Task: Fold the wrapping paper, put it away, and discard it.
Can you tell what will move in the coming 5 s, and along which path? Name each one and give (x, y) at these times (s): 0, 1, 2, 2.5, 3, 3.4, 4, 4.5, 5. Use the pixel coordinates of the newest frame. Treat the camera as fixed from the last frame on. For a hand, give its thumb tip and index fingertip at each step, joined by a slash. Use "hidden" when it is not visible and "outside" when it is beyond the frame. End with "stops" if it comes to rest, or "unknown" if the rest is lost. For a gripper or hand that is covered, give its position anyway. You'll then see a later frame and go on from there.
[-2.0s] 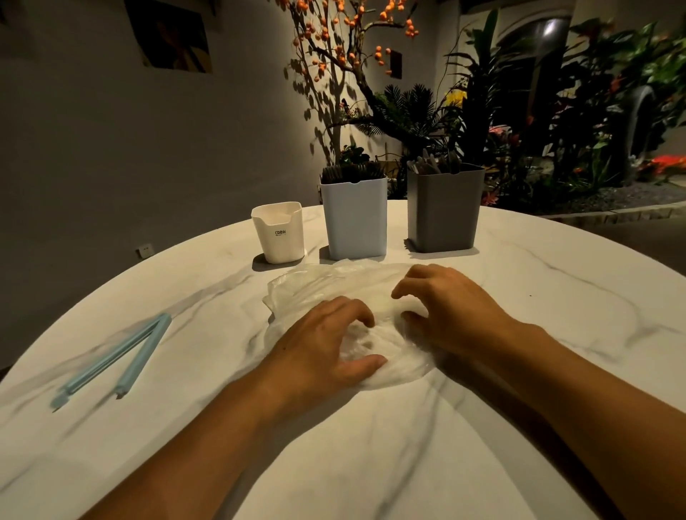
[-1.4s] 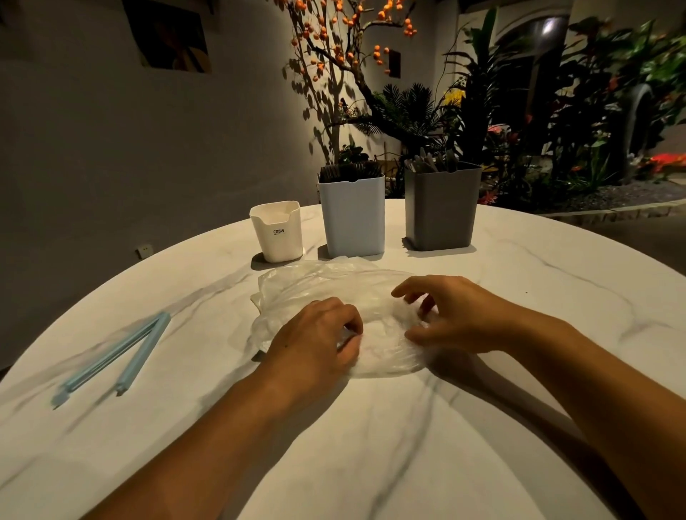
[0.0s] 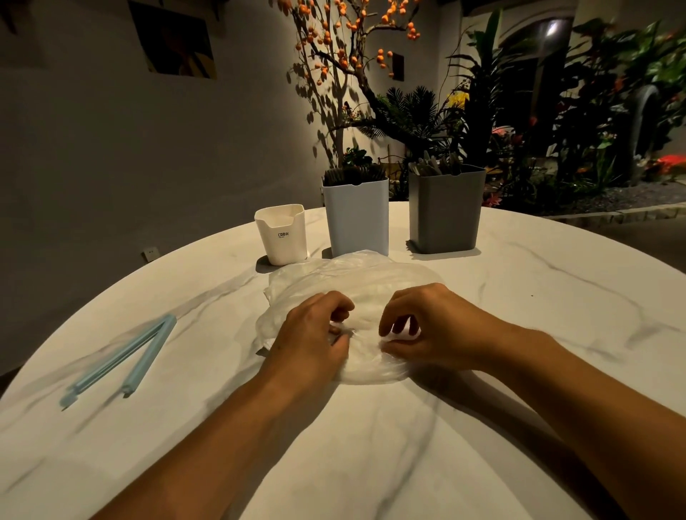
translucent white plastic bag: (356, 309) (364, 327) stops
clear plastic spoons: (359, 333) (365, 300) (354, 298) (339, 293) (348, 305) (341, 292) (288, 227) (286, 177) (275, 191)
left hand: (355, 330)/(355, 307) (351, 319)/(348, 297) (330, 299)/(345, 293) (329, 286)/(324, 279) (347, 287)/(346, 274) (346, 276)/(343, 260) (279, 211)/(285, 204) (239, 187)/(256, 175) (250, 207)/(265, 186)
right hand: (379, 346)/(372, 329) (382, 289)/(375, 281) (381, 303)/(365, 282) (362, 314)/(353, 300) (354, 282)/(358, 267) (343, 264)/(333, 251) (284, 194)/(276, 184) (292, 161)/(285, 152) (275, 174)/(274, 171)

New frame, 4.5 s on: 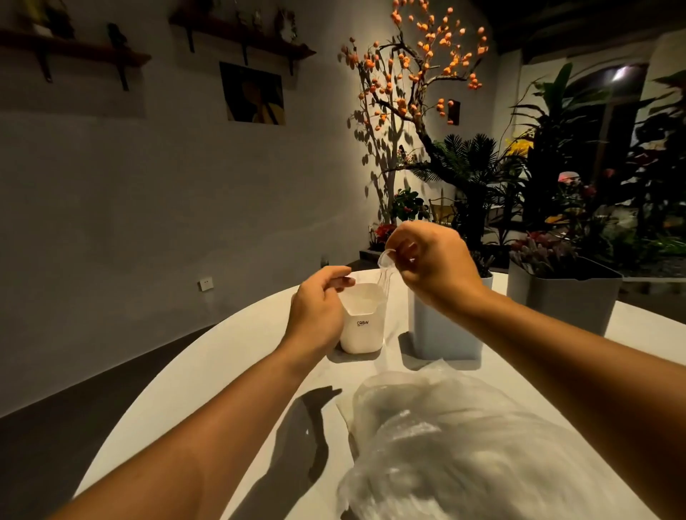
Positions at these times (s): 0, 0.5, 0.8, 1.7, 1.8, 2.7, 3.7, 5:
translucent white plastic bag: (466, 450) (466, 450) (466, 450) (466, 450) (466, 450) (440, 425) (449, 454) (453, 423)
clear plastic spoons: (385, 277) (359, 276) hidden hidden hidden hidden hidden hidden
left hand: (331, 284)/(348, 269) (331, 291)/(348, 268) (325, 300)/(342, 279) (399, 333)/(399, 315) (414, 359)/(405, 338) (488, 486)/(461, 444) (506, 508)/(486, 454) (516, 513)/(454, 407)
right hand: (392, 259)/(387, 250) (362, 258)/(361, 255) (362, 298)/(351, 295) (442, 338)/(429, 333) (456, 362)/(447, 356) (457, 450)/(432, 404) (474, 457)/(455, 409) (495, 461)/(489, 419)

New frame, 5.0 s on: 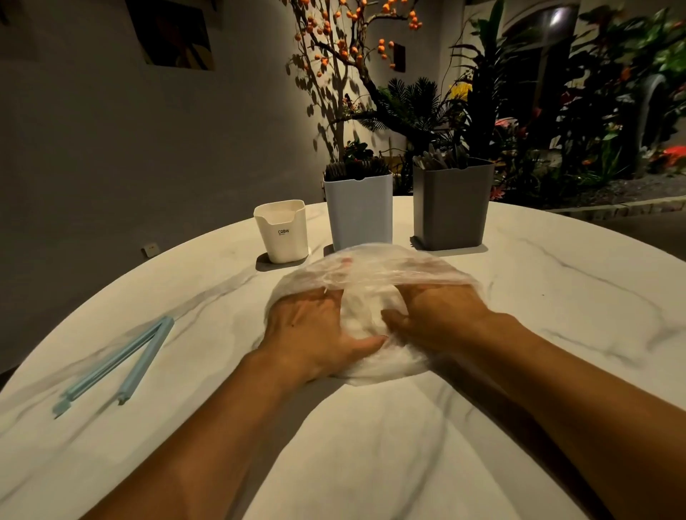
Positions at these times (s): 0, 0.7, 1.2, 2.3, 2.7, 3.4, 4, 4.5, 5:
translucent white plastic bag: (370, 309) (372, 327) (371, 329) (378, 333) (375, 337) (392, 306) (375, 320) stops
clear plastic spoons: hidden hidden hidden hidden hidden (404, 282) (383, 268) (356, 281) (354, 295)
left hand: (387, 331)/(351, 275) (374, 319)/(346, 334) (384, 354)/(357, 291) (384, 357)/(364, 297) (382, 359)/(362, 298) (400, 318)/(392, 285) (359, 267)/(353, 268) (347, 260)/(337, 251) (343, 264)/(342, 253)
right hand: (379, 305)/(381, 282) (382, 313)/(368, 297) (377, 346)/(366, 306) (391, 328)/(371, 305) (373, 324)/(352, 308) (404, 276)/(392, 262) (398, 259)/(389, 252) (359, 295)/(367, 281) (356, 268)/(357, 258)

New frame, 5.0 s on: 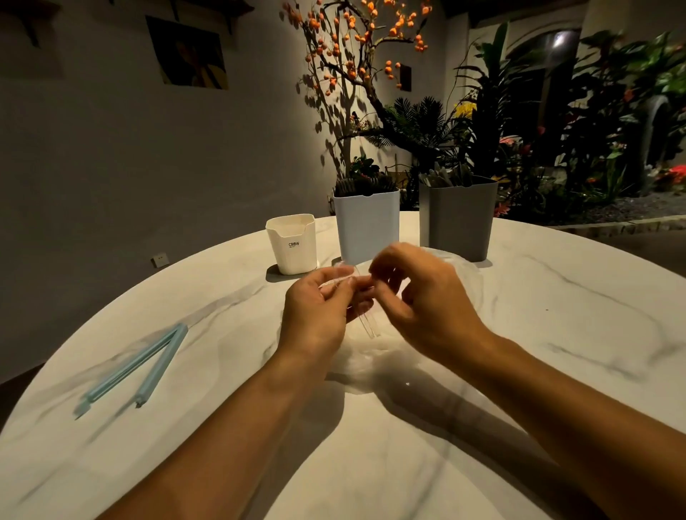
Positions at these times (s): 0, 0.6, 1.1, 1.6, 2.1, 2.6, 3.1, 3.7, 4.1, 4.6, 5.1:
clear plastic spoons: (362, 305) (331, 266) (300, 222) (291, 183) hidden hidden hidden hidden hidden hidden hidden
left hand: (352, 275)/(352, 264) (331, 238)/(331, 239) (294, 205)/(299, 204) (259, 202)/(284, 183) (262, 225)/(277, 206) (288, 200)/(299, 193) (357, 267)/(357, 274) (396, 372)/(365, 284) (372, 318)/(361, 303) (352, 311)/(356, 299) (349, 307)/(348, 301)
right hand: (365, 279)/(366, 269) (330, 226)/(323, 222) (296, 200)/(287, 188) (294, 165)/(295, 160) (296, 220)/(287, 219) (313, 203)/(304, 206) (356, 253)/(358, 255) (378, 320)/(368, 290) (373, 329)/(364, 303) (378, 328)/(371, 304) (383, 331)/(379, 312)

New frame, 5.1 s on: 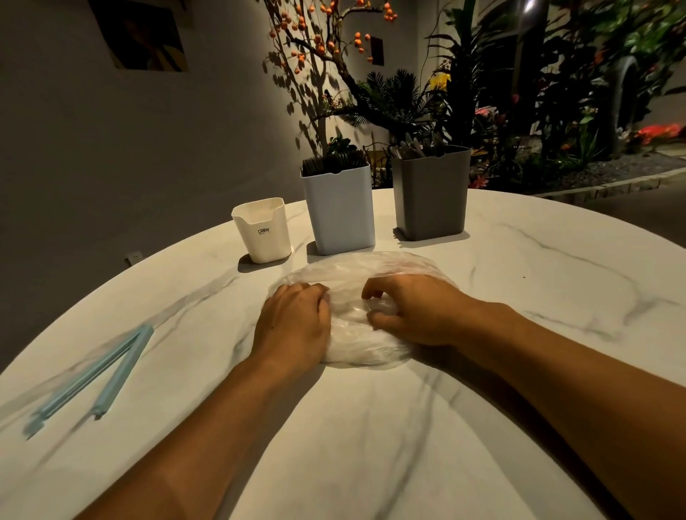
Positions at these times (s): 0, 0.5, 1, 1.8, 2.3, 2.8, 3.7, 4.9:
translucent white plastic bag: (352, 308) (352, 313) (350, 312) (378, 327) stops
clear plastic spoons: hidden (348, 299) (342, 311) (355, 269) (349, 284) (332, 281) (249, 182) hidden
left hand: (324, 291)/(323, 285) (318, 284)/(323, 279) (320, 286)/(319, 276) (353, 272)/(357, 266) (355, 293)/(353, 273) (334, 272)/(331, 258) (246, 170)/(251, 169) (234, 195)/(244, 192)
right hand: (360, 313)/(356, 293) (360, 295)/(353, 294) (352, 313)/(342, 298) (361, 264)/(358, 240) (356, 271)/(341, 250) (329, 247)/(314, 230) (242, 152)/(239, 146) (267, 193)/(253, 195)

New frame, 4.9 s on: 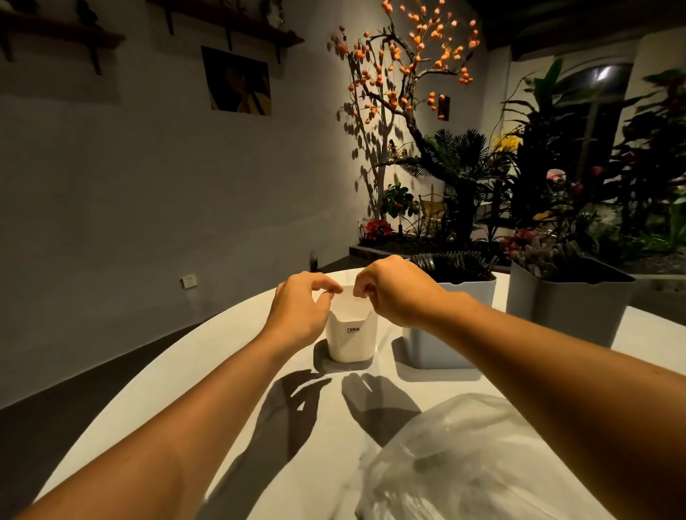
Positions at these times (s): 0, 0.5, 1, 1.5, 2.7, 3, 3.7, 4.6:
translucent white plastic bag: (472, 466) (472, 466) (472, 466) (449, 462) (449, 450) (450, 451) (455, 452) (448, 448)
left hand: (330, 289)/(341, 287) (394, 314)/(398, 306) (536, 482)/(520, 445) outside/(470, 449) (457, 514)/(437, 485) outside/(440, 470) outside/(501, 507) outside/(430, 485)
right hand: (367, 291)/(350, 290) (408, 325)/(390, 324) (552, 483)/(526, 484) (487, 518)/(464, 444) outside/(525, 470) outside/(519, 469) (526, 515)/(500, 497) outside/(490, 477)

